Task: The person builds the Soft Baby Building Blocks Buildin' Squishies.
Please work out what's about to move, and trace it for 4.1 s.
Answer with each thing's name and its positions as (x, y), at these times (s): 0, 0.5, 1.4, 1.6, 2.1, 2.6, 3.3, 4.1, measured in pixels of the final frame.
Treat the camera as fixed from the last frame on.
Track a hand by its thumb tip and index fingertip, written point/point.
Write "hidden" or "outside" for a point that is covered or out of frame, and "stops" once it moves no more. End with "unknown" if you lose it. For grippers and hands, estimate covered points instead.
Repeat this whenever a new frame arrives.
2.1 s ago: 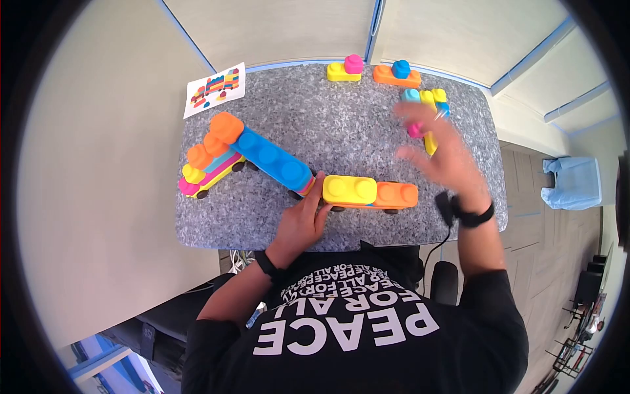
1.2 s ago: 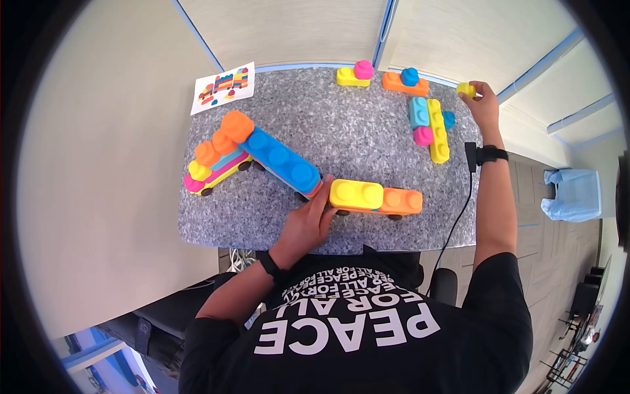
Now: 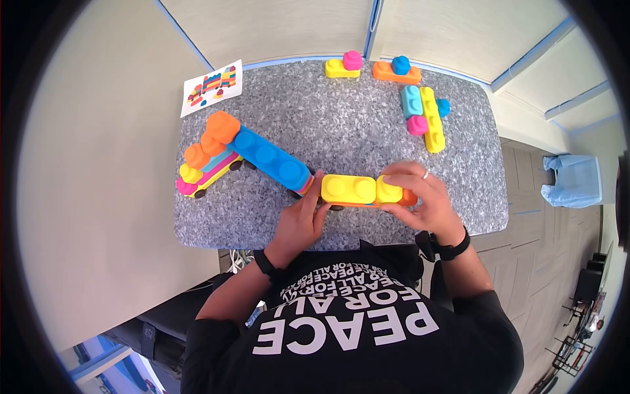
small blue one-stud block: (443, 107) (443, 107) (443, 106) (444, 105) (426, 168) (415, 190) (414, 192) (415, 186)
right hand: (383, 207)/(387, 182) (377, 209)/(384, 178) (446, 116)/(439, 94) (444, 114)/(441, 95) (425, 182)/(429, 151) (403, 209)/(413, 179) (399, 211)/(404, 176) (401, 205)/(402, 170)

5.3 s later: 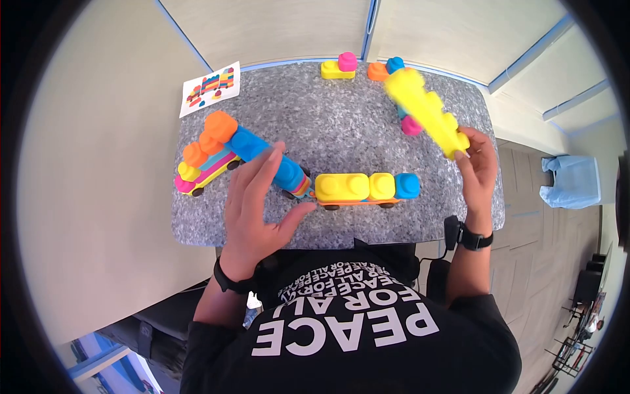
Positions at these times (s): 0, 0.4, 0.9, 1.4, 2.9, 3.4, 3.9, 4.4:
long yellow four-stud block: (427, 113) (373, 178) (373, 180) (372, 183) (368, 185) (369, 185) (339, 184) (338, 185)
light blue two-stud block: (402, 112) (402, 112) (402, 112) (402, 112) (405, 99) (400, 152) (376, 179) (377, 181)
three-car toy block train: (280, 168) (280, 168) (278, 163) (280, 162) (257, 159) (263, 157) stops
left hand: (308, 201)/(282, 153) (329, 209)/(329, 161) (326, 203)/(332, 172) (326, 203)/(329, 189) (335, 202)/(330, 170) stops
right hand: (455, 154)/(459, 131) (420, 189)/(414, 164) (399, 205)/(410, 170) (396, 205)/(409, 181) (397, 113)/(408, 99) (415, 175)/(418, 156) (379, 212)/(384, 188) (376, 208)/(382, 192)

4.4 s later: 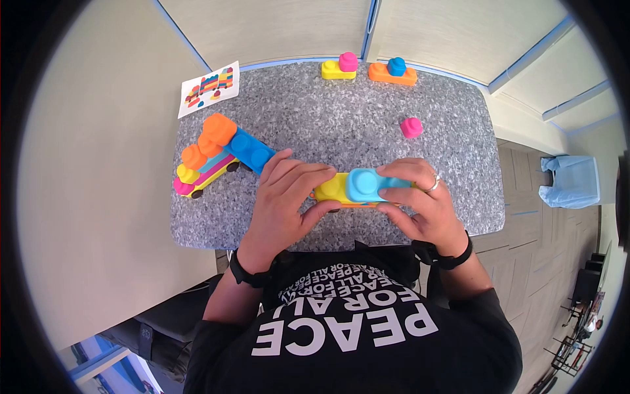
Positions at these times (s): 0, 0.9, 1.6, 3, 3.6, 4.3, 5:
long yellow four-stud block: (340, 188) (342, 189) hidden (342, 188) (349, 188) (391, 165) (424, 134)
light blue two-stud block: (379, 185) (380, 185) (380, 185) (380, 185) (390, 184) (424, 160) (450, 136)
small pink one-stud block: (411, 127) (411, 127) (412, 129) (428, 188) (434, 186) (462, 172) (476, 164)
three-car toy block train: (263, 161) (262, 161) hidden (264, 160) (266, 161) (296, 162) (340, 133)
right hand: (378, 212)/(384, 196) (414, 144)/(413, 115) (414, 138)/(410, 119) (398, 212)/(433, 166) (403, 206)/(425, 159) (431, 186)/(457, 149) (447, 165)/(479, 146)

